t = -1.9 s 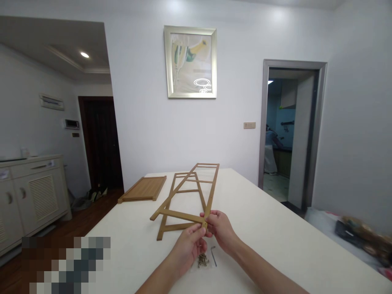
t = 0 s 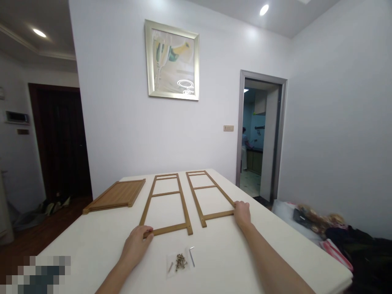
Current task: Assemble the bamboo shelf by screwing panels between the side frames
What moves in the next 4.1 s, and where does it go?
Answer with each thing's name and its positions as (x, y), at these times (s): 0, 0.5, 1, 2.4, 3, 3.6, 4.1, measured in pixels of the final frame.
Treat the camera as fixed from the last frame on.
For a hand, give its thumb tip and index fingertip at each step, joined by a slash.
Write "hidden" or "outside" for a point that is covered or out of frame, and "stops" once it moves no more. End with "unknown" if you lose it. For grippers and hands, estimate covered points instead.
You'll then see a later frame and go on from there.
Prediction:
bamboo ladder-like side frame: (208, 192) (207, 191) (205, 180) stops
bamboo shelf panel: (118, 194) (118, 194) (118, 194) (122, 188) (181, 180) (189, 193) (188, 188)
left hand: (150, 233)/(152, 230) (142, 242)/(153, 229) (143, 239)/(155, 230) (135, 197)/(132, 194) (159, 199)/(161, 194) (164, 206)/(166, 206) (165, 202)/(166, 200)
right hand: (238, 208)/(234, 206) (225, 207)/(224, 210) (228, 205)/(225, 203) (204, 204)/(202, 204) (214, 179)/(207, 184) (207, 190)/(205, 194) (207, 186)/(207, 187)

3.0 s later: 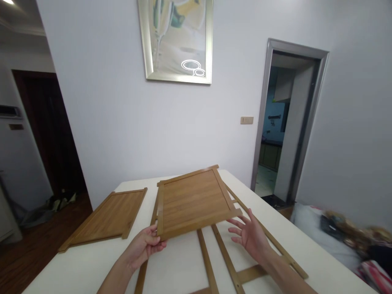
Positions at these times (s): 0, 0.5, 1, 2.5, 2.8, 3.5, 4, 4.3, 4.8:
bamboo shelf panel: (193, 201) (208, 228) (206, 219) (235, 257) (227, 223) (208, 215) (167, 188) (184, 205) (204, 193)
left hand: (163, 239)/(166, 226) (171, 251)/(174, 247) (173, 245)/(174, 235) (176, 233)/(186, 226) (173, 224)/(178, 218) (168, 223)/(166, 232) (175, 229)/(175, 239) (186, 245)/(184, 256) (172, 225)/(175, 235)
right hand: (246, 208)/(233, 212) (234, 224)/(231, 227) (236, 219)/(233, 215) (255, 218)/(248, 204) unknown

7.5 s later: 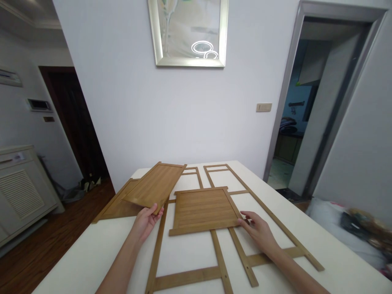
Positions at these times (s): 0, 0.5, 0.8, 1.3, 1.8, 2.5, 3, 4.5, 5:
bamboo shelf panel: (154, 185) (210, 206) (212, 208) (207, 207) (212, 211) (223, 208) (212, 189) hidden (157, 195)
left hand: (157, 205)/(155, 207) (185, 219)/(184, 223) (191, 211)/(197, 224) (203, 219)/(215, 245) (226, 234)/(223, 255) (228, 262)/(226, 273) (186, 213)/(189, 206) unknown
right hand: (240, 218)/(240, 213) (248, 208)/(250, 203) (251, 212)/(251, 206) (248, 217)/(245, 208) (246, 217)/(243, 209) (244, 216)/(243, 207) (251, 207)/(253, 196) (202, 280)/(199, 235) (216, 247)/(212, 217)

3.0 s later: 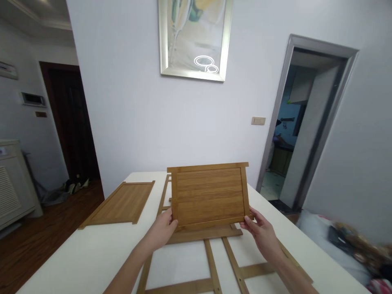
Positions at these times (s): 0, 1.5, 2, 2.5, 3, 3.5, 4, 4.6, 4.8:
bamboo shelf panel: (209, 196) hidden (154, 200) (196, 215) stops
right hand: (245, 216)/(247, 205) (196, 290)/(195, 242) (211, 255)/(208, 224) (234, 215)/(229, 211) (232, 218)/(234, 212) (230, 227)/(230, 214) (231, 225)/(231, 218) (235, 223)/(234, 216) (235, 224)/(234, 217)

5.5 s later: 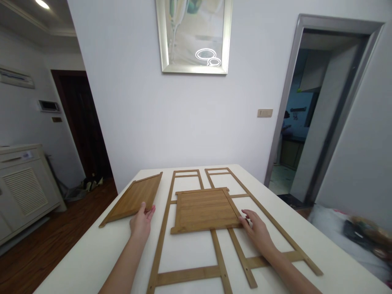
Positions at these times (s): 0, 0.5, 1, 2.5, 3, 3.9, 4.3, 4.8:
bamboo shelf panel: (135, 198) (155, 185) (212, 196) (200, 207) (167, 177) (209, 198) (204, 204) (203, 205)
left hand: (148, 203)/(145, 209) (159, 205)/(158, 205) (189, 225)/(192, 218) (175, 201)/(179, 205) (188, 220)/(189, 224) (219, 237)/(226, 255) (216, 231)/(223, 246) (213, 231)/(219, 244)
right hand: (242, 216)/(241, 211) (243, 214)/(242, 210) (265, 200)/(249, 203) (228, 285)/(222, 219) (228, 229)/(225, 210) (238, 208)/(233, 205) (234, 212)/(232, 216) (234, 212)/(233, 217)

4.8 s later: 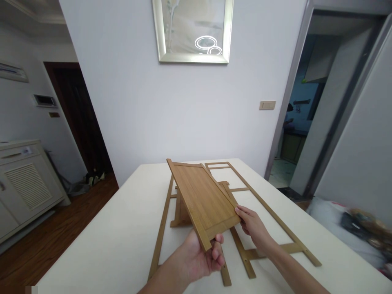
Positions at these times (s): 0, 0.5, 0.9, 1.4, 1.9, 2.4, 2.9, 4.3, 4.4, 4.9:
bamboo shelf panel: (203, 199) (208, 193) (230, 186) (215, 189) (205, 203) (206, 205) (206, 206) (215, 198) (217, 200) (214, 198)
left hand: (213, 225)/(219, 238) (208, 216)/(222, 223) (217, 225)/(223, 231) (180, 197)/(179, 200) (178, 204)/(177, 205) (181, 207)/(176, 203) (188, 206)/(186, 204) (186, 197)/(184, 187) stops
right hand: (234, 206)/(233, 211) (241, 203)/(236, 200) (241, 203)/(237, 194) (259, 195)/(253, 194) (242, 208)/(242, 202) (239, 210)/(240, 204) (242, 213)/(238, 205) (244, 209)/(245, 196) (247, 209)/(246, 197) (248, 208)/(244, 202)

